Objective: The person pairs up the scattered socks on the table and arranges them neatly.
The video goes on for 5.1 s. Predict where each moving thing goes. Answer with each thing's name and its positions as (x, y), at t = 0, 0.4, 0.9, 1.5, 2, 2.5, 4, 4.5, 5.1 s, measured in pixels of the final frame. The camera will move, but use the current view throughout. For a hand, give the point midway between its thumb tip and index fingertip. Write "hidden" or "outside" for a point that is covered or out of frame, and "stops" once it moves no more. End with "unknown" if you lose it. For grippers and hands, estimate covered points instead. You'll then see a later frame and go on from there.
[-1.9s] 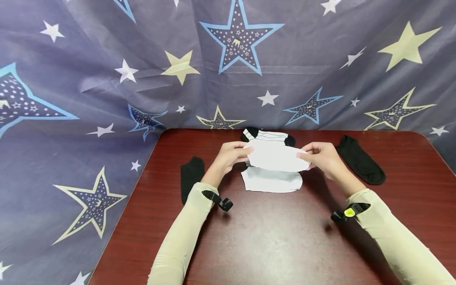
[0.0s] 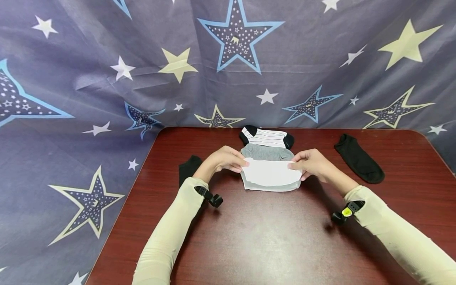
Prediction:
left hand: (242, 164) (242, 165) (243, 166) (244, 167) (244, 167) (243, 165) (237, 173) (239, 172) (238, 177)
right hand: (283, 166) (282, 167) (280, 168) (278, 169) (278, 169) (282, 169) (283, 172) (286, 173) (288, 175)

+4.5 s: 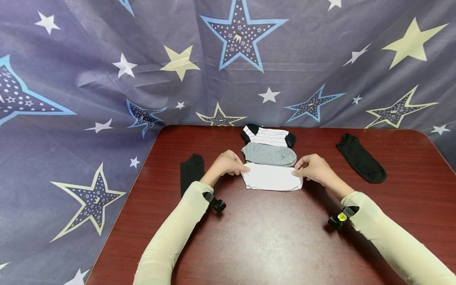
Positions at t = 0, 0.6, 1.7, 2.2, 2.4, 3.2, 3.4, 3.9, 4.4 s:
left hand: (240, 171) (240, 176) (239, 168) (239, 166) (239, 166) (239, 165) (240, 165) (239, 165) (240, 151)

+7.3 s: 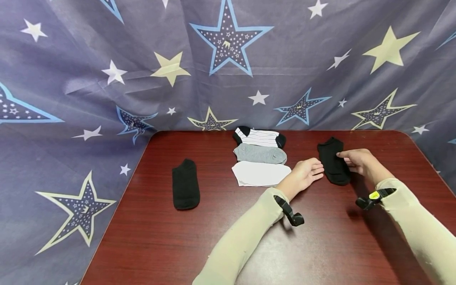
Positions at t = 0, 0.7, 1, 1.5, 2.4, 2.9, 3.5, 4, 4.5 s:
black ankle sock: hidden hidden (329, 162) (325, 164) (322, 166) (321, 167) (317, 165) (316, 165) (311, 163)

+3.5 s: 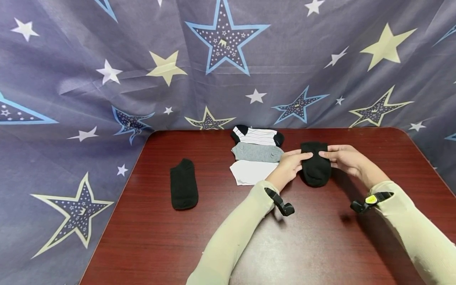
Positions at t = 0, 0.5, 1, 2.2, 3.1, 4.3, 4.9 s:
black ankle sock: (315, 164) (314, 164) (309, 162) (298, 155) (290, 150) (278, 156) (273, 163)
left hand: (304, 153) (301, 151) (301, 149) (288, 141) (272, 140) (252, 148) (243, 157)
right hand: (312, 153) (309, 150) (305, 151) (295, 156) (294, 156) (287, 155) (281, 161)

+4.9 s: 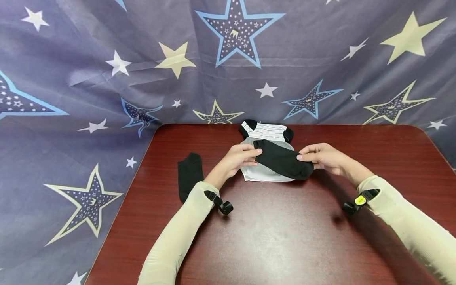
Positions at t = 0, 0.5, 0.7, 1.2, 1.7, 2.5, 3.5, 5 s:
black ankle sock: (283, 160) (280, 166) (279, 169) (277, 173) (274, 175) (273, 185) (274, 190) (268, 196)
left hand: (252, 153) (248, 161) (246, 161) (244, 164) (244, 162) (237, 178) (242, 184) (238, 182)
right hand: (291, 158) (288, 164) (287, 167) (285, 170) (282, 171) (281, 175) (280, 179) (279, 184)

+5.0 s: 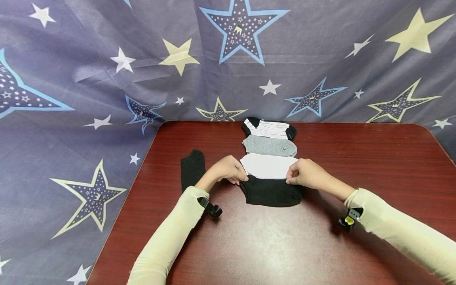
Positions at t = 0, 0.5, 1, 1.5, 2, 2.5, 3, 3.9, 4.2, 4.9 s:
black ankle sock: (271, 192) (272, 192) (271, 193) (267, 197) (261, 203) stops
left hand: (240, 179) (239, 179) (239, 179) (239, 179) (238, 173) (199, 150) (176, 155) (183, 164) (186, 163) (194, 162)
right hand: (282, 182) (281, 182) (282, 182) (281, 182) (277, 179) (246, 163) (218, 156) (204, 162) stops

